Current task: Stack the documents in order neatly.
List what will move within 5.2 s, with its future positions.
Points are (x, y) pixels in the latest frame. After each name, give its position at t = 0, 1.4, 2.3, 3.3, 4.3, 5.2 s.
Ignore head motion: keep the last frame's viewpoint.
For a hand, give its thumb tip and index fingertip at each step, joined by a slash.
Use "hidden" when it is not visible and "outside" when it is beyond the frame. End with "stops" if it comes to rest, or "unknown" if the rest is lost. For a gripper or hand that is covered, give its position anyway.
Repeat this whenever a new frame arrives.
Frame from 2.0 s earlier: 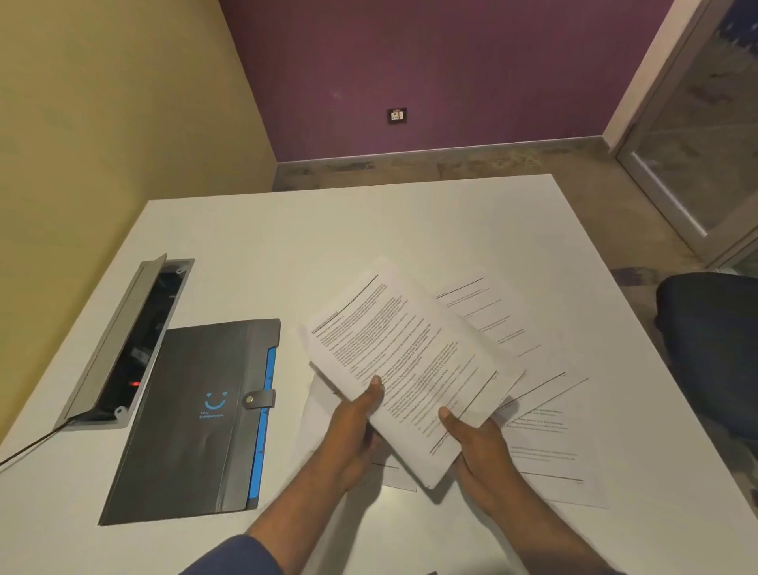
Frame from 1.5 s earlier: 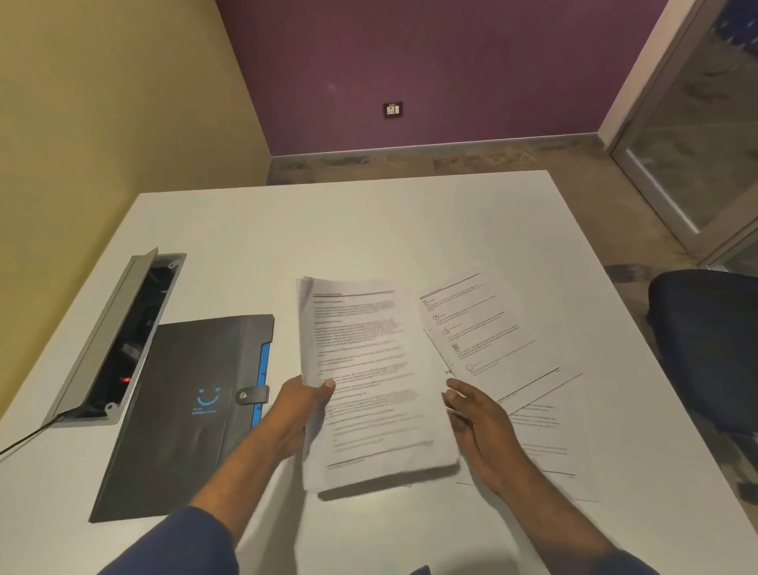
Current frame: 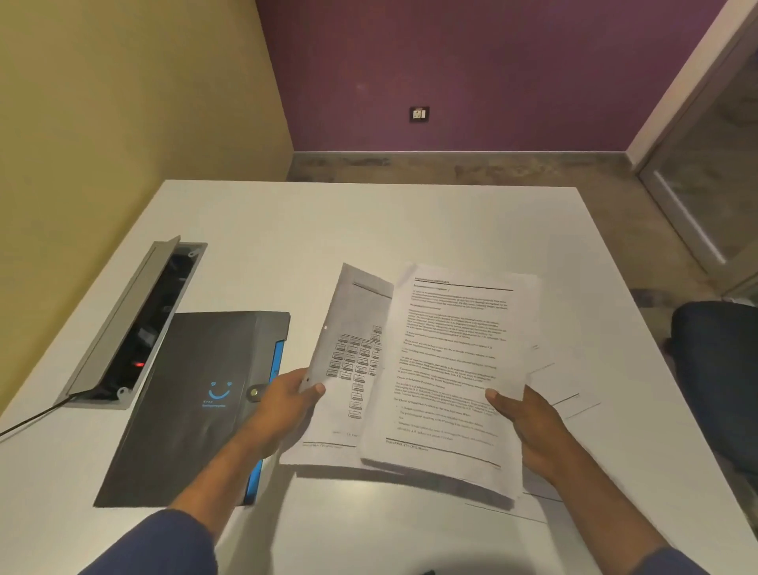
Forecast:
stack of printed text pages: (452, 377) (457, 391) (519, 407) (547, 393) (512, 404) (466, 393)
sheet with printed table diagram: (346, 373) (442, 509) hidden hidden hidden hidden
printed question sheets with icons: (551, 385) (551, 385) (551, 385) (501, 343) (427, 391) (379, 392)
left hand: (321, 380)/(330, 374) (424, 398)/(426, 382) (438, 390)/(448, 381) (445, 401)/(444, 367) (391, 397)/(368, 389) (358, 419)/(368, 392)
right hand: (484, 392)/(479, 375) (483, 413)/(479, 387) (550, 429)/(552, 407) (582, 422)/(580, 401) (546, 429)/(546, 408) (495, 413)/(491, 394)

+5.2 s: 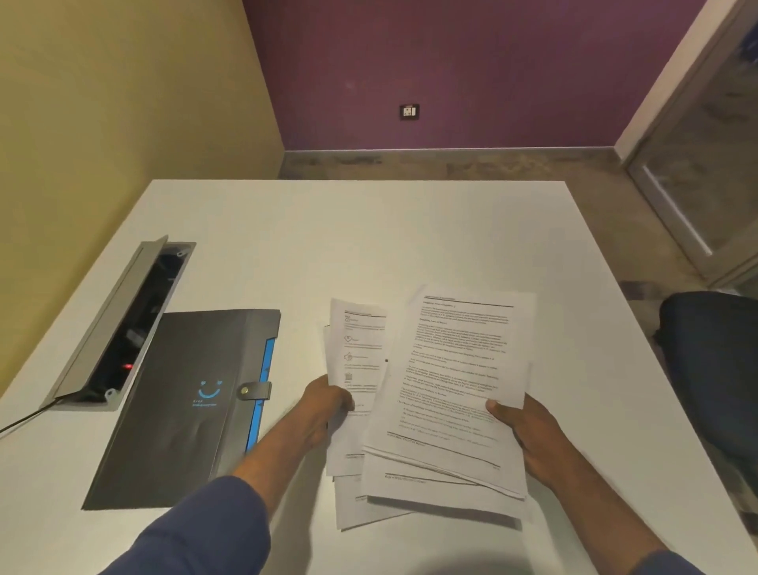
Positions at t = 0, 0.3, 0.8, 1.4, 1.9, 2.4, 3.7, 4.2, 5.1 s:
stack of printed text pages: (456, 385) (437, 389) (407, 337) (411, 295) (397, 346) (404, 358) (414, 361) (404, 368) (402, 366)
left hand: (350, 414)/(359, 388) (360, 409)/(381, 381) (375, 359)/(382, 342) (363, 322)/(367, 300) (366, 339)/(360, 306) (368, 349)/(360, 336) (280, 319)/(300, 322) (336, 341)/(338, 333) (341, 337)/(339, 330)
right hand: (486, 404)/(481, 385) (472, 402)/(467, 384) (444, 360)/(438, 335) (448, 319)/(456, 290) (444, 340)/(451, 320) (443, 363)/(446, 350) (479, 378)/(469, 349) (463, 367)/(458, 348) (463, 379)/(458, 365)

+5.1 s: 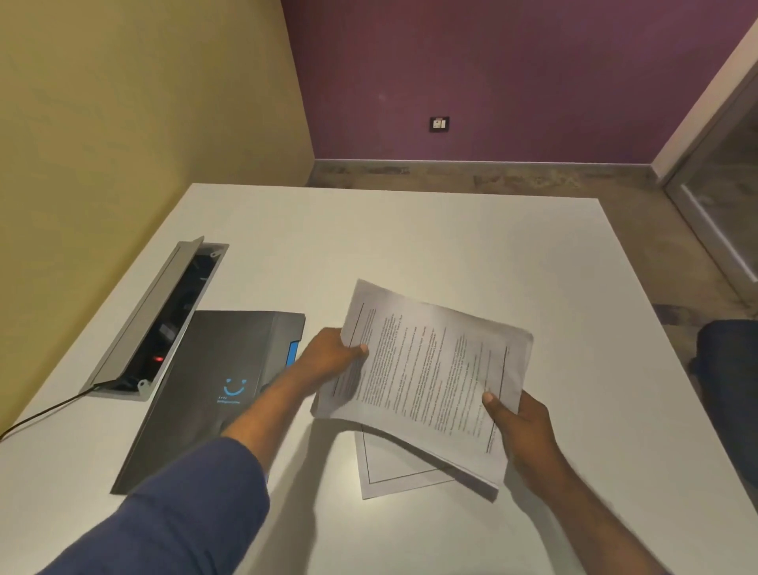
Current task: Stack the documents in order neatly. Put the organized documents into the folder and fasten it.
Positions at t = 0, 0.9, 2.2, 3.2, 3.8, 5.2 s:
stack of printed text pages: (424, 377) (413, 397) (410, 410) (439, 367) (438, 357) (432, 358)
left hand: (365, 344)/(363, 337) (367, 400)/(370, 403) (362, 413)/(361, 400) (399, 377)/(396, 362) (393, 374)/(389, 385) (358, 343)/(362, 333)
right hand: (486, 396)/(481, 381) (420, 453)/(428, 437) (453, 434)/(461, 419) (470, 390)/(474, 380) (475, 409)/(493, 383) (493, 381)/(491, 355)

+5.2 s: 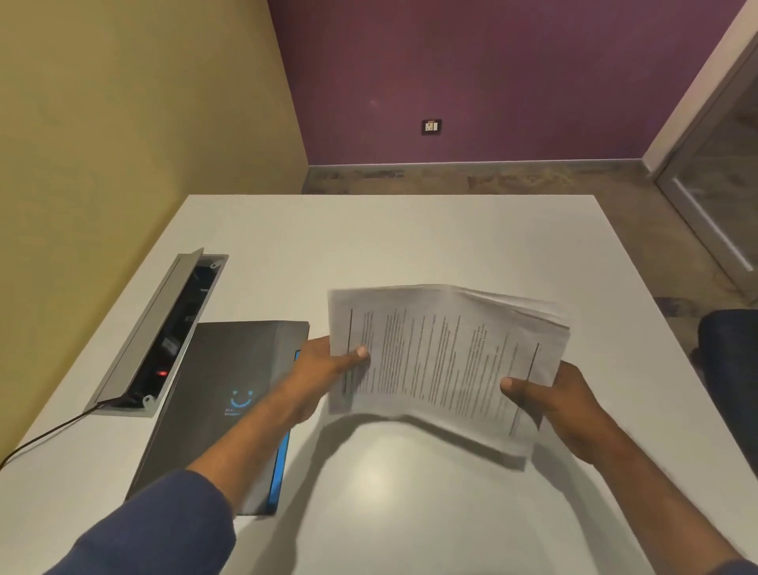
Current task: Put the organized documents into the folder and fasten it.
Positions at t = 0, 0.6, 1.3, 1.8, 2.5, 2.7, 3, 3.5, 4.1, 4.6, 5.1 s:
stack of printed text pages: (441, 362) (450, 355) (455, 373) (446, 382) (382, 381) (379, 391) (369, 394) (376, 399) (373, 402) (346, 381) (355, 403)
left hand: (366, 350)/(369, 340) (393, 380)/(391, 369) (367, 351)/(356, 335) (396, 393)/(402, 406) (330, 396)/(338, 393) (329, 399)/(336, 395) (323, 402)/(330, 398) (286, 416)/(258, 400) (283, 425)/(285, 399) (302, 422)/(301, 415) (276, 424)/(289, 399)
right hand: (504, 383)/(500, 356) (502, 405)/(505, 416) (494, 422)/(496, 400) (456, 443)/(463, 413) (463, 384)/(441, 393) (417, 405)/(411, 399) (401, 417)/(397, 409) (402, 422)/(402, 406) (401, 426)/(405, 410) (378, 404)/(378, 388) (392, 413)/(384, 404)

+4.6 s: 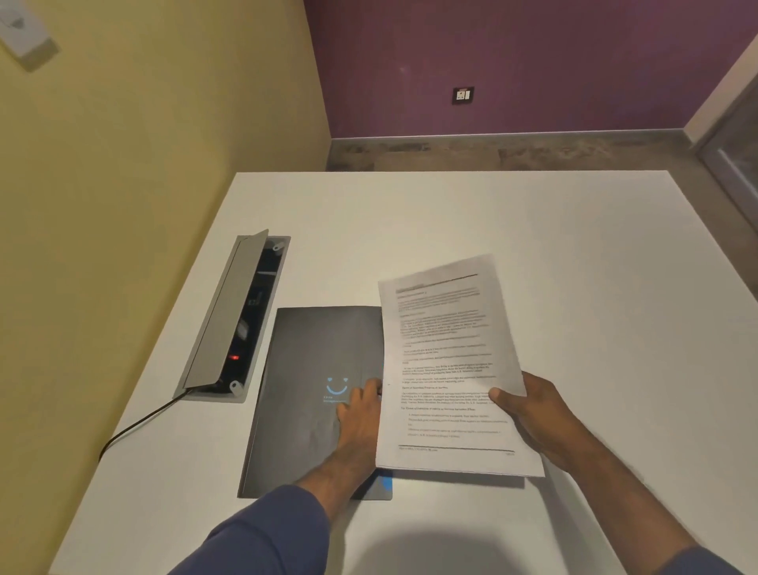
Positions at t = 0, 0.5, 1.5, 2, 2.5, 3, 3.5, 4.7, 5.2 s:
stack of printed text pages: (452, 370) (459, 391) (533, 322) (481, 320) (430, 333) (406, 328) (422, 362) hidden hidden
black and blue smiley folder: (320, 397) (315, 398) (384, 382) (410, 396) (403, 399) (402, 385) (395, 383) (417, 402) (415, 404)
left hand: (399, 409)/(395, 402) (373, 411)/(380, 385) (404, 364)/(398, 344) (418, 383)/(420, 347) (413, 370)/(411, 335) (421, 363)/(416, 315) (417, 361)/(402, 308) (472, 430)/(455, 378) (468, 429)/(451, 377)
right hand: (490, 393)/(484, 376) (499, 401)/(487, 392) (596, 325)/(569, 296) (522, 290)/(513, 279) (440, 310)/(433, 294) (415, 357)/(413, 353) (439, 330)/(451, 320) (488, 393)/(488, 382) (465, 408)/(464, 383)

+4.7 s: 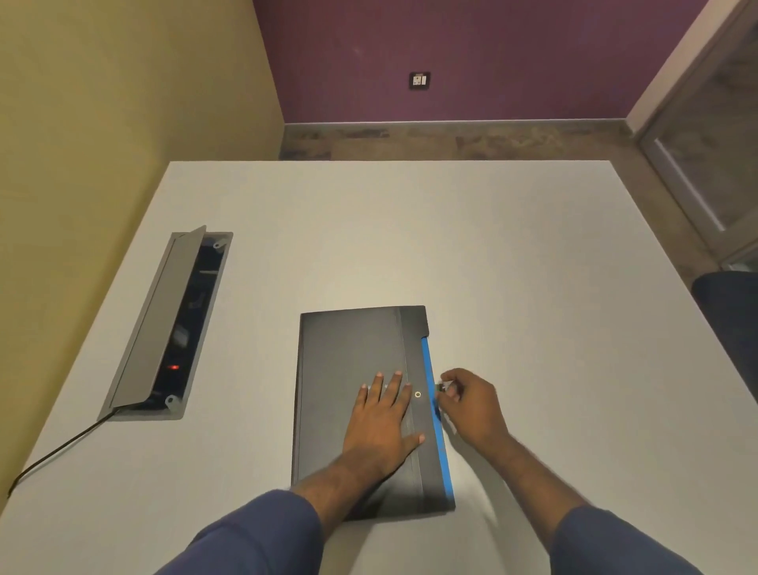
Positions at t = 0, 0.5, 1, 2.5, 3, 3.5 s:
black and blue smiley folder: (370, 405) (368, 408) (371, 407) (334, 381) (257, 386) (250, 395)
left hand: (425, 430)/(409, 378) (422, 429)/(405, 377) (422, 431)/(405, 376) (267, 436)/(270, 393) (182, 433)/(172, 398) (175, 447)/(163, 415)
right hand: (441, 392)/(441, 380) (419, 408)/(419, 381) (415, 406)/(417, 387) (390, 420)/(406, 409) (308, 417)/(326, 406) (302, 423)/(327, 411)

